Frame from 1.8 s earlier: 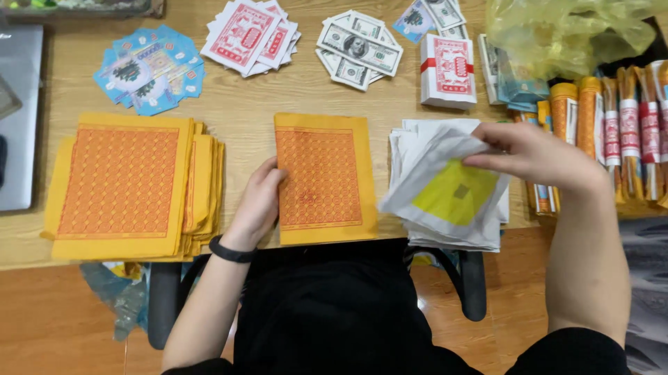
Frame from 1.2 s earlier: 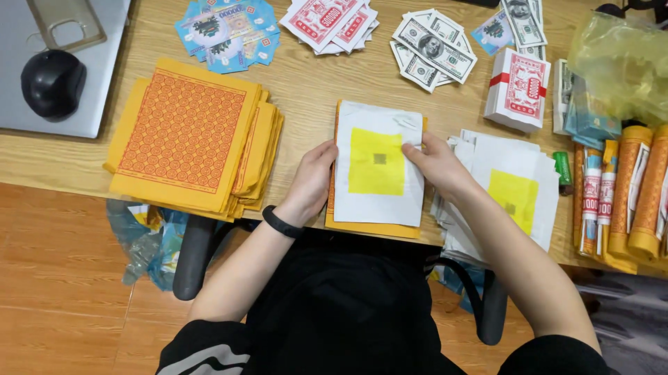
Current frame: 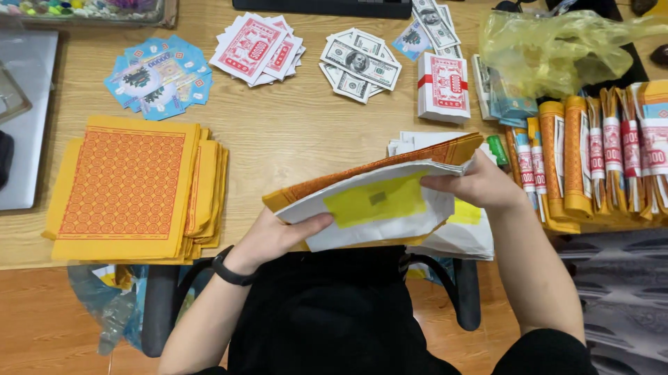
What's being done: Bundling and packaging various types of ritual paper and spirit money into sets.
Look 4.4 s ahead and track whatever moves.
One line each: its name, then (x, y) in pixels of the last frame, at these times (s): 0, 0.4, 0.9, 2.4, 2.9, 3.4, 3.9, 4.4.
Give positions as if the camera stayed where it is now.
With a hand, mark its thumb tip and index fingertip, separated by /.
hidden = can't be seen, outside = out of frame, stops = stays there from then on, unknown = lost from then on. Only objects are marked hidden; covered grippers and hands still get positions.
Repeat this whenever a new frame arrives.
orange patterned joss paper: (371, 172) (386, 232) (379, 240) (318, 186) (317, 190) (298, 187) (293, 178) (179, 154)
white paper with yellow square: (376, 204) (391, 255) (405, 252) hidden hidden hidden hidden hidden
imitation hundred-dollar bill: (361, 63) (361, 63) (361, 63) (353, 61) (347, 56) (313, 168) (295, 179) (187, 154)
left hand: (326, 223)/(330, 188) (327, 239)/(343, 223) (377, 224)/(395, 216) (307, 170)/(318, 171) (309, 175)/(319, 172) (294, 163)/(299, 150) (286, 169)/(287, 148) (165, 156)/(165, 138)
right hand: (425, 184)/(418, 168) (436, 208)/(418, 207) (415, 199)/(386, 195) (355, 74)/(355, 54) (363, 66)/(359, 56) (323, 163)/(313, 168) (308, 183)/(292, 187) (181, 80)/(178, 79)

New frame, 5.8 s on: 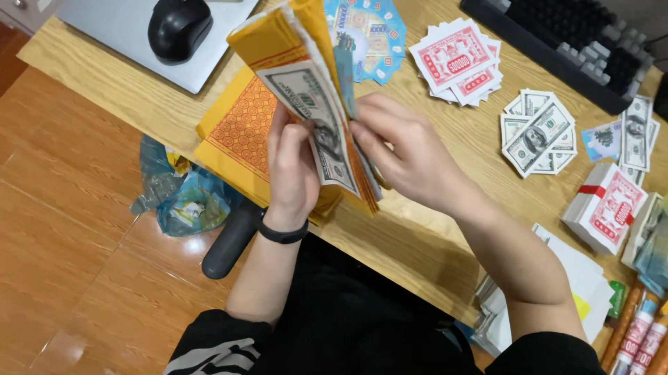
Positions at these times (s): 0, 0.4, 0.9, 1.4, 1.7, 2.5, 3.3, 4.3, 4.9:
orange patterned joss paper: (308, 104) (328, 110) (343, 114) (372, 131) (409, 166) (442, 205) (429, 202) (477, 261) (480, 248)
white paper with yellow square: (318, 68) (338, 64) (362, 63) hidden hidden hidden hidden hidden (525, 180)
imitation hundred-dollar bill: (316, 127) (331, 133) (346, 132) (375, 135) (418, 167) (444, 212) (432, 206) (475, 266) (474, 257)
red and white spirit money note: (453, 55) (453, 55) (445, 53) (490, 96) (446, 172) (486, 230) (463, 222) (479, 275) (480, 264)
left hand: (310, 123)/(310, 96) (323, 131)/(326, 106) (337, 127)/(343, 101) (361, 130)/(342, 108) (393, 164)/(387, 130) (439, 199)/(438, 167) (428, 197)/(415, 170) (473, 263)/(474, 230) (467, 254)/(470, 220)
right hand: (353, 125)/(350, 131) (456, 58)/(445, 39) (467, 75)/(451, 44) (479, 113)/(486, 113) (458, 180)/(433, 164) (472, 217)/(490, 226) (471, 264)/(480, 212) (524, 277)/(525, 255) (479, 247)/(493, 241)

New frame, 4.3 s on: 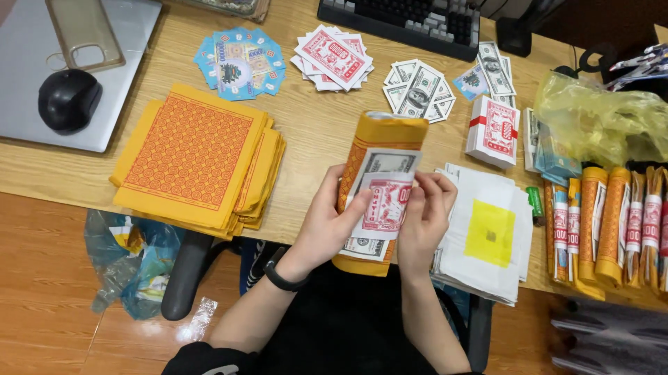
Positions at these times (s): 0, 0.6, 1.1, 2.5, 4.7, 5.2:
orange patterned joss paper: (378, 193) (380, 184) (351, 165) (357, 153) (361, 158) (371, 165)
imitation hundred-dollar bill: (378, 198) (379, 194) (352, 170) (359, 160) (362, 163) (372, 169)
red and white spirit money note: (384, 204) (386, 197) (361, 175) (369, 166) (370, 164) (380, 171)
yellow plastic bag: (603, 120) (603, 120) (603, 120) (603, 120) (620, 122) hidden
left hand: (369, 193)/(363, 168) (366, 190)/(363, 164) (342, 167)/(335, 147) (357, 166)/(355, 149) (358, 162)/(359, 147) (363, 171)/(366, 155)
right hand: (417, 191)/(415, 175) (380, 185)/(392, 177) (355, 183)/(359, 162) outside (627, 115)/(621, 121) unknown

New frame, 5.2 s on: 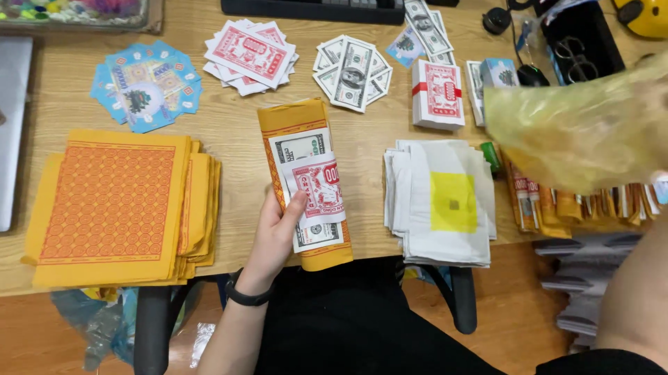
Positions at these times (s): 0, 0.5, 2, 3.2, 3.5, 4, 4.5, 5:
orange patterned joss paper: (306, 184) (358, 220) (349, 182) (362, 206) (368, 164) (354, 152) (398, 131) outside
white paper with yellow square: hidden (360, 169) (341, 128) (401, 216) hidden hidden hidden hidden
imitation hundred-dollar bill: (308, 189) (356, 234) (351, 199) (362, 184) (365, 180) (351, 162) (406, 144) outside
red and white spirit money note: (317, 189) (360, 242) (354, 205) (358, 193) (358, 190) (355, 171) (425, 153) outside
yellow rubber band: hidden hidden hidden hidden (357, 191) (347, 172) (421, 163) hidden
left hand: (297, 194)/(299, 174) (348, 239)/(352, 222) (330, 226)/(306, 208) (242, 218)/(282, 192) (321, 196)/(305, 158) (317, 195)/(300, 152) (333, 207)/(323, 174) (300, 196)/(294, 177)

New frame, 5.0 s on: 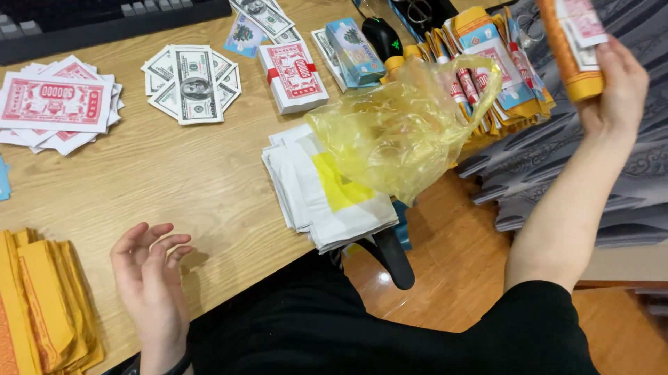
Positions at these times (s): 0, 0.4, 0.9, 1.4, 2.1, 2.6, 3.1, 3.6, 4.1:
orange patterned joss paper: (574, 36) (509, 56) hidden hidden hidden hidden hidden hidden hidden
imitation hundred-dollar bill: (579, 36) (516, 52) hidden hidden hidden hidden hidden hidden hidden
red and white spirit money note: (584, 19) (518, 51) hidden hidden hidden hidden hidden hidden hidden
orange patterned joss paper: (10, 312) (10, 312) (10, 312) (10, 312) outside outside outside outside (216, 217)
left hand: (159, 246)/(143, 228) (162, 245)/(148, 229) (159, 262)/(158, 250) outside (14, 332)/outside outside (2, 340)/outside outside (136, 248)/(147, 234)
right hand: (595, 49)/(599, 36) (550, 56)/(548, 54) (424, 235)/(400, 229) (351, 192)/(333, 178) (242, 284)/(222, 280) (36, 276)/(28, 253) outside outside (188, 177)/(185, 166)

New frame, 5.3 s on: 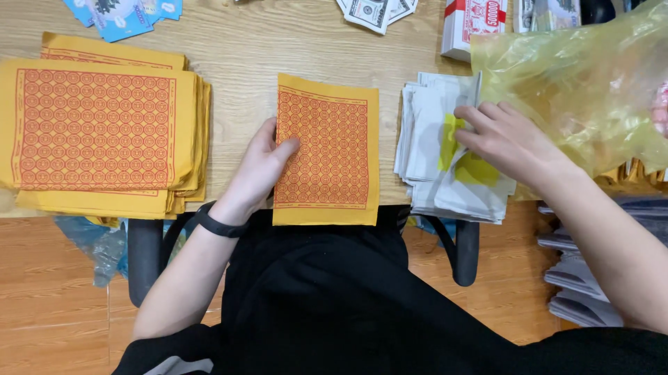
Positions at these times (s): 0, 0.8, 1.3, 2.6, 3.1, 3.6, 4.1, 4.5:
orange patterned joss paper: (327, 149) (332, 147) (288, 160) (378, 168) (285, 167) (412, 200) (436, 222) (369, 186)
white paper with yellow square: (468, 151) (423, 134) (331, 142) (364, 201) (385, 160) (417, 232) (400, 225) (386, 218)
left hand: (299, 142)/(300, 119) (300, 133)/(307, 135) (285, 118)/(302, 121) (325, 201)/(346, 177) (325, 181)/(335, 155) (322, 204)/(343, 205) (361, 203)/(388, 180) (371, 135)/(377, 126)
right hand: (482, 143)/(466, 133) (454, 130)/(445, 105) (362, 141)/(364, 136) (426, 184)/(405, 175) (438, 147)/(426, 115) (466, 166)/(439, 160) (477, 169)/(457, 176) (440, 39)/(398, 37)

